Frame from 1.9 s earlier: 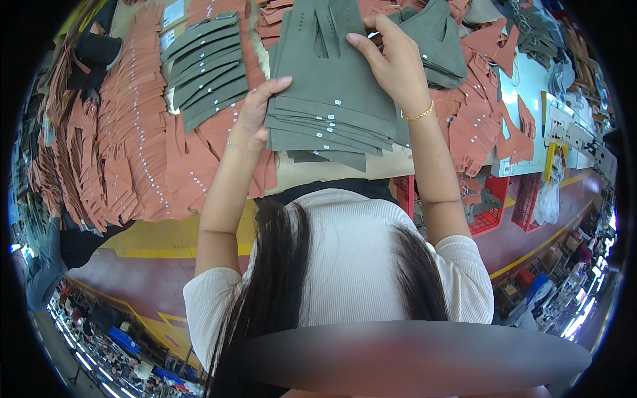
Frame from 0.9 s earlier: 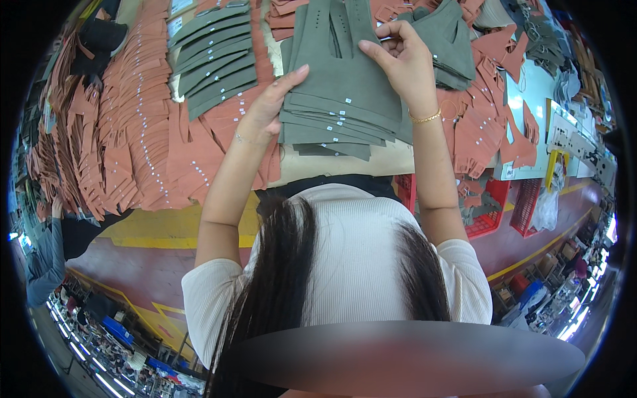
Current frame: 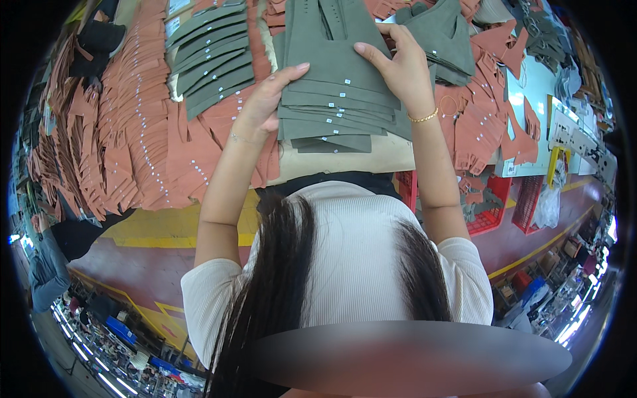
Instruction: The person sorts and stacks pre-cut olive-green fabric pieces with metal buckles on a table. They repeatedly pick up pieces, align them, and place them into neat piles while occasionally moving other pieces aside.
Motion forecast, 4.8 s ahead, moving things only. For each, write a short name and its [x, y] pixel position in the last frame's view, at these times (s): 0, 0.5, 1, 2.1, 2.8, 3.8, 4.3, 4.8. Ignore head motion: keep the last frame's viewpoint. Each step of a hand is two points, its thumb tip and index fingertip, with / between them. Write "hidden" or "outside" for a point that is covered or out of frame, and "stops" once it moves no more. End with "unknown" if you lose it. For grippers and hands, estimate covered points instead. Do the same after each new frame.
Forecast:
fanned stack of green strap pieces: [338, 75] [335, 73] [323, 75] [335, 73] [334, 75] [328, 37] outside outside
left hand: [298, 66]/[320, 68] [299, 65]/[317, 68] [294, 78]/[310, 68] [291, 66]/[312, 67] [296, 70]/[315, 69] [298, 27]/[313, 36] outside [376, 37]/[372, 20]
right hand: [356, 47]/[373, 28] [359, 39]/[374, 22] [349, 55]/[356, 36] [356, 36]/[383, 34] [353, 43]/[362, 7] [351, 5]/outside outside [447, 43]/[455, 29]

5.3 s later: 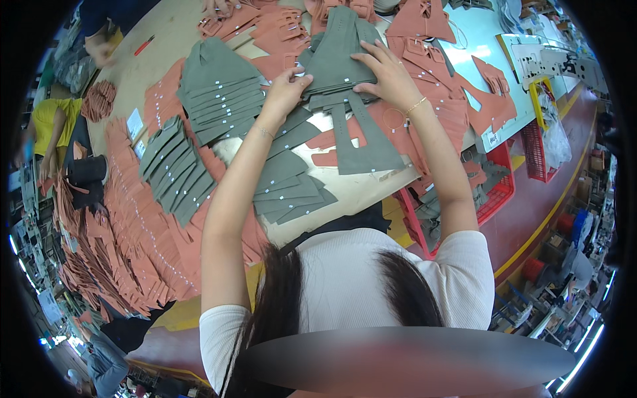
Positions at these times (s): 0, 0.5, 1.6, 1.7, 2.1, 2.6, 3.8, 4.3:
green triangular strap pieces: hidden hidden hidden hidden hidden hidden [263, 13] [205, 72]
left hand: [308, 75]/[305, 73] [319, 81]/[307, 62] [332, 60]/[322, 55] [332, 57]/[321, 51] [306, 66]/[300, 63] [206, 63]/[199, 64] [166, 50]/[160, 50] [140, 54]/[131, 47]
right hand: [359, 87]/[355, 54] [356, 64]/[368, 37] [375, 50]/[391, 41] [372, 46]/[387, 41] [374, 39]/[387, 35] [377, 40]/[388, 32] [268, 9]/outside [235, 46]/[242, 35]

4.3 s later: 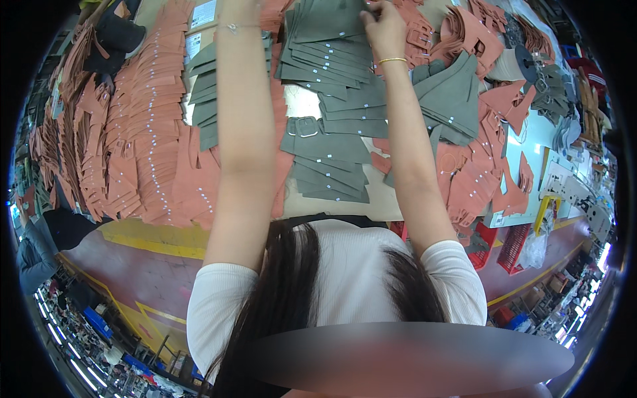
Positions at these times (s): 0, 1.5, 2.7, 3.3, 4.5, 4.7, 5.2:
green triangular strap pieces: [333, 15] [175, 183] [161, 164] [152, 171] [161, 168] [160, 170] [153, 175]
green piece with metal buckle: hidden [226, 80] [197, 137] [192, 156] [198, 163] [197, 167] [191, 171]
left hand: outside [145, 186]/[161, 162] [179, 144]/[202, 120] [137, 181]/[155, 124] [151, 184]/[169, 132] [140, 189]/[168, 135] [140, 198]/[165, 140]
right hand: [368, 14]/[379, 10] [248, 79]/[250, 75] [224, 181]/[230, 177] [320, 179]/[311, 161] [373, 130]/[376, 125] [367, 129]/[374, 124] [338, 148]/[335, 137]

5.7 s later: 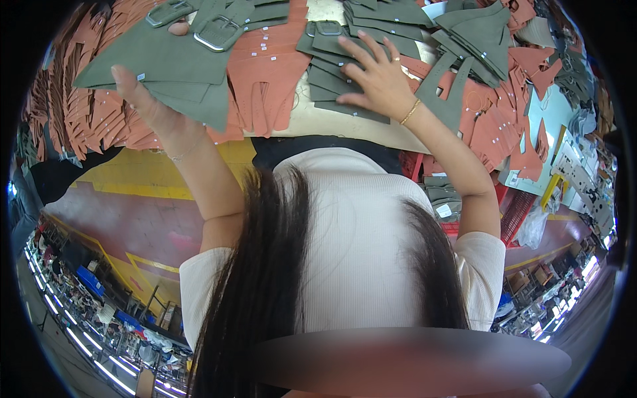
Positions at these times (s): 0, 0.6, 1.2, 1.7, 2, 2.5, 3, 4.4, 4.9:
green triangular strap pieces: [134, 58] [129, 63] [129, 71] [146, 58] [195, 26] [151, 12] outside outside outside
green piece with metal buckle: [181, 52] [171, 56] [171, 58] [195, 48] [235, 16] outside outside outside outside
green piece with metal buckle: hidden [337, 77] [336, 76] [348, 45] [309, 49] outside outside outside outside
left hand: [108, 75]/[157, 24] [104, 80]/[146, 31] [97, 91]/[141, 32] [179, 52]/[205, 38] [247, 33]/[256, 11] outside outside outside outside
right hand: [350, 87]/[348, 68] [341, 81]/[328, 62] [352, 90]/[354, 76] [367, 39]/[378, 38] [308, 4]/outside [255, 69]/[233, 42] [388, 41]/[383, 31] [484, 52]/[497, 64] [505, 52]/[516, 59]

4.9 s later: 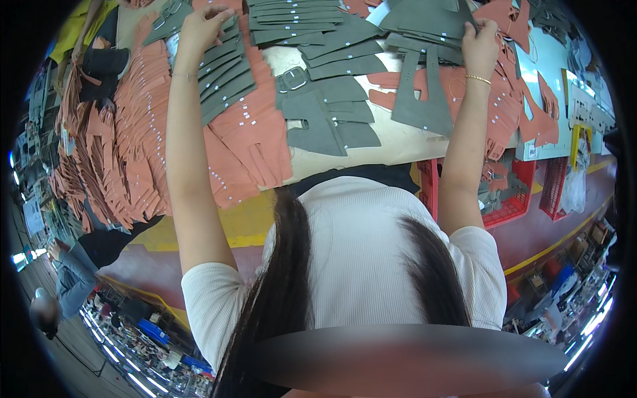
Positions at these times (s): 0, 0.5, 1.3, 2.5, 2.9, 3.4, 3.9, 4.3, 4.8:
green triangular strap piece: hidden [440, 17] [441, 16] outside [325, 11] [128, 162] [122, 199] [127, 192] [151, 152]
green triangular strap piece: hidden hidden hidden [300, 23] [263, 39] [144, 133] [127, 181] [133, 173] [169, 133]
left hand: [227, 11]/[223, 10] [276, 35]/[280, 36] [292, 34]/[289, 26] [312, 45]/[307, 26] [302, 48]/[293, 23] [148, 118]/[136, 110] [109, 211]/[114, 189] [112, 198]/[119, 176] [129, 150]/[142, 128]
right hand: [466, 21]/[481, 22] [471, 32]/[479, 30] [463, 38]/[471, 33] [418, 12]/outside [335, 39]/[340, 22] [289, 55]/[290, 49] [238, 72]/[234, 68] [239, 71]/[233, 66] [184, 49]/[189, 43]

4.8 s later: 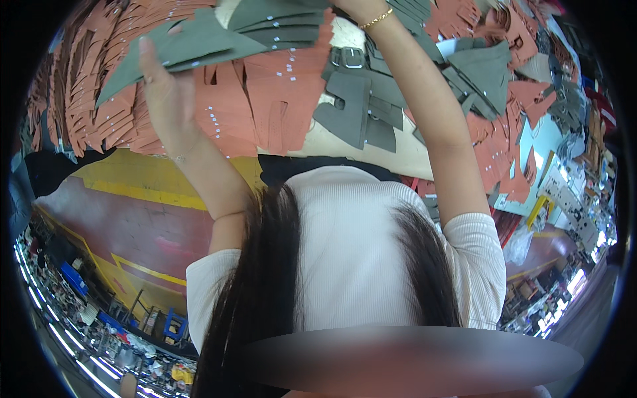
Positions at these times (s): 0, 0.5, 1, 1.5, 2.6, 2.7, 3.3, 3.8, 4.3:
green triangular strap piece: [164, 58] [200, 22] [242, 12] [208, 9] [235, 18] [205, 28] [261, 10] outside outside
green triangular strap piece: [199, 45] [227, 21] [246, 14] [211, 10] [246, 22] [238, 27] [282, 8] outside outside
green piece with metal buckle: [284, 12] [253, 25] [247, 28] [207, 23] [253, 31] [269, 33] [302, 5] outside outside
green piece with metal buckle: [343, 107] [343, 107] [343, 112] [324, 101] stops
green piece with metal buckle: hidden hidden hidden hidden [395, 60] [391, 57] [362, 36] outside outside
left hand: [143, 42]/[167, 26] [200, 13]/outside [220, 21]/outside [188, 28]/outside [191, 24]/outside [217, 18]/outside [308, 17]/[318, 12] outside outside
right hand: outside [370, 18]/[368, 13] [340, 99]/[346, 86] [298, 157]/[297, 144] [414, 81]/[416, 70] [411, 76]/[411, 61] [384, 44]/[389, 23] [358, 82]/[353, 63] [404, 81]/[401, 69]

